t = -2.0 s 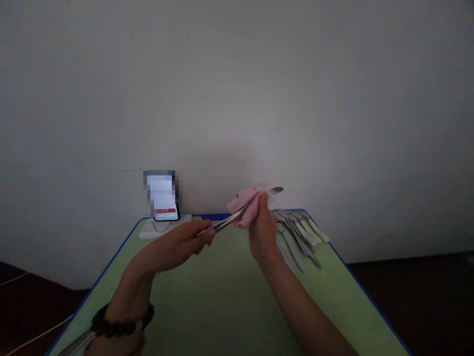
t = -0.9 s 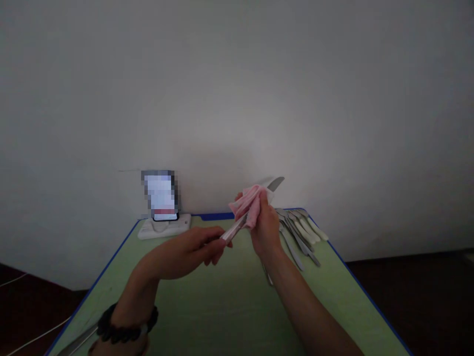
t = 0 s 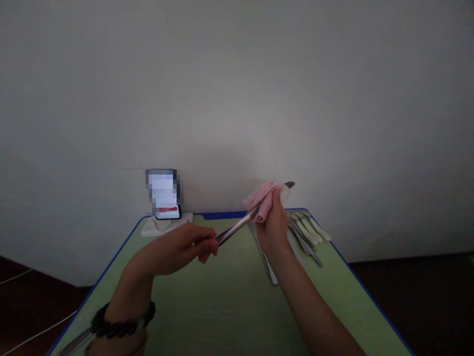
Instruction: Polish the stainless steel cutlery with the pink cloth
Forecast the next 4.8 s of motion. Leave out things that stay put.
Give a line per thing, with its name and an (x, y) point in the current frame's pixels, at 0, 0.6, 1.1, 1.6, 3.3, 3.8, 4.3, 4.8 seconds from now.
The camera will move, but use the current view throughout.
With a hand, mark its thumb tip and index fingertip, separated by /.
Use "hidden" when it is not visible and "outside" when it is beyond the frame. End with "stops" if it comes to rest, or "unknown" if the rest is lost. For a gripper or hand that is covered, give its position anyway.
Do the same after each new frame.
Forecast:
stainless steel table knife: (250, 216) (238, 206) (193, 231) (187, 230) (219, 246) (239, 235) (225, 255) (217, 255)
pink cloth: (262, 199) (232, 221) (217, 258) (225, 267) (220, 269) (230, 249) (224, 252) (214, 247)
left hand: (218, 243)/(213, 258) (202, 195)/(207, 201) (153, 193)/(155, 206) (138, 195)/(142, 213) (187, 214)/(187, 208) (215, 274)/(213, 287) (218, 283)/(218, 300) (216, 275)/(211, 288)
right hand: (278, 186)/(258, 190) (232, 201)/(229, 222) (205, 250)/(214, 262) (209, 257)/(227, 277) (215, 251)/(216, 268) (243, 229)/(222, 243) (234, 232)/(220, 245) (220, 229)/(216, 242)

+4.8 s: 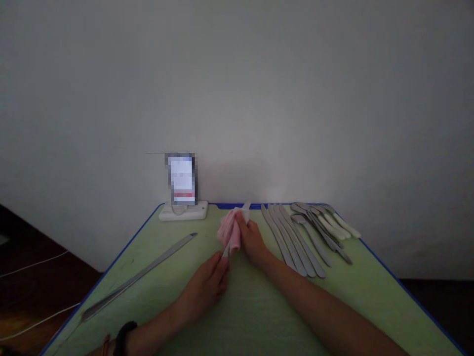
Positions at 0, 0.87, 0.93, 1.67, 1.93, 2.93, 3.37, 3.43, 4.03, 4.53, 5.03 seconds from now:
pink cloth: (230, 230) (248, 215) (244, 219) (239, 225) (239, 224) (237, 223) (234, 226) (227, 232) (226, 231) (238, 223) (232, 224)
left hand: (232, 256)/(226, 271) (230, 268)/(230, 276) (228, 263)/(228, 268) (226, 257)/(229, 253) (226, 260)/(227, 252) (226, 266)/(224, 272) (227, 259)/(222, 280) (227, 258)/(222, 278) (230, 263)/(225, 281) (234, 277)/(225, 288) (228, 261)/(223, 267)
right hand: (237, 212)/(232, 227) (258, 200)/(244, 214) (250, 203)/(242, 218) (242, 209)/(237, 221) (246, 210)/(235, 220) (246, 209)/(239, 218) (240, 209)/(234, 219) (233, 214)/(228, 222) (234, 214)/(230, 223) (243, 208)/(237, 215) (238, 209)/(234, 216)

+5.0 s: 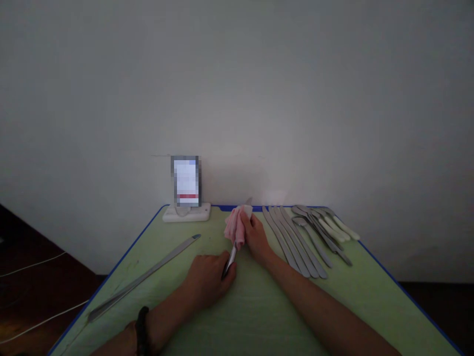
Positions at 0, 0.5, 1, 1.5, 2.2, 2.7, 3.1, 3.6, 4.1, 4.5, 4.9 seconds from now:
left hand: (232, 262)/(227, 268) (239, 276)/(230, 272) (235, 269)/(227, 273) (230, 265)/(223, 267) (232, 266)/(229, 274) (236, 271)/(229, 275) (236, 275)/(230, 275) stops
right hand: (242, 211)/(238, 218) (241, 213)/(238, 218) (254, 210)/(246, 214) (255, 210)/(246, 216) (247, 216)/(242, 223) (246, 215)/(242, 222) (241, 217)/(239, 226) stops

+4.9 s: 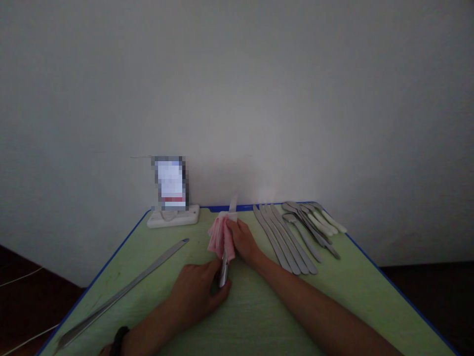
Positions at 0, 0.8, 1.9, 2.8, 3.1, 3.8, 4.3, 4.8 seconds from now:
stainless steel table knife: (227, 242) (227, 243) (227, 243) (227, 245) (224, 240) (224, 241) (232, 243) (242, 233)
pink cloth: (221, 235) (221, 235) (221, 235) (229, 227) (221, 234) (219, 234) (233, 222) (236, 217)
left hand: (226, 279)/(220, 278) (226, 278)/(221, 278) (226, 278)/(220, 279) (224, 273)/(220, 288) (224, 267)/(220, 281) (218, 268)/(219, 266) (210, 279)/(217, 278) (225, 271)/(223, 285)
right hand: (228, 220)/(225, 228) (227, 220)/(225, 228) (227, 220)/(225, 228) (236, 210)/(231, 218) (226, 218)/(225, 226) (224, 220)/(223, 228) (241, 203)/(234, 218) unknown

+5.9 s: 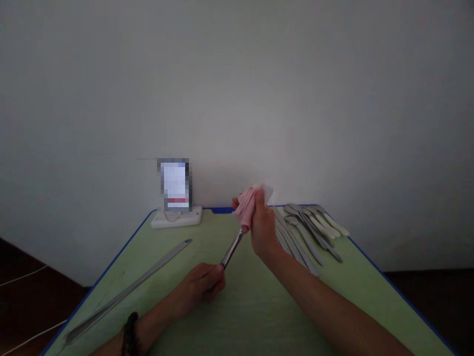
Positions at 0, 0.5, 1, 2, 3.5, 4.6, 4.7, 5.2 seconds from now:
stainless steel table knife: (240, 235) (243, 238) (232, 239) (239, 228) (232, 257) (236, 256) (236, 248) (239, 221)
pink cloth: (248, 206) (256, 205) (233, 224) (239, 213) (232, 260) (242, 260) (241, 251) (234, 222)
left hand: (225, 263)/(214, 292) (227, 266)/(216, 297) (224, 258)/(216, 288) (221, 253)/(221, 277) (207, 239)/(199, 266) (208, 234)/(200, 265) (203, 230)/(200, 259) (228, 263)/(234, 276)
right hand: (261, 189)/(237, 201) (274, 182)/(251, 191) (244, 201)/(229, 215) (250, 194)/(232, 213) (224, 268)/(236, 264) (228, 263)/(245, 268) (229, 251)/(245, 259) (237, 204)/(227, 214)

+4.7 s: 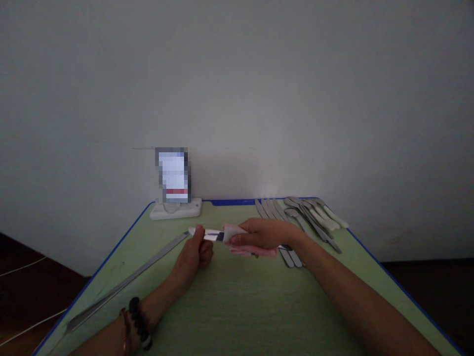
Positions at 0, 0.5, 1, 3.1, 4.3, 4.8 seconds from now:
stainless steel table knife: (237, 239) (240, 213) (251, 225) (219, 241) (241, 228) (231, 231)
pink cloth: (243, 242) (236, 213) (266, 191) (225, 216) (245, 205) (224, 225)
left hand: (203, 222)/(200, 250) (230, 253)/(235, 267) (233, 259)/(230, 279) (217, 241)/(205, 275) (231, 250)/(223, 273) (233, 255)/(221, 278)
right hand: (231, 242)/(247, 249) (240, 194)/(228, 206) (276, 173)/(256, 180) (235, 200)/(221, 204) (252, 185)/(234, 193) (231, 205)/(224, 232)

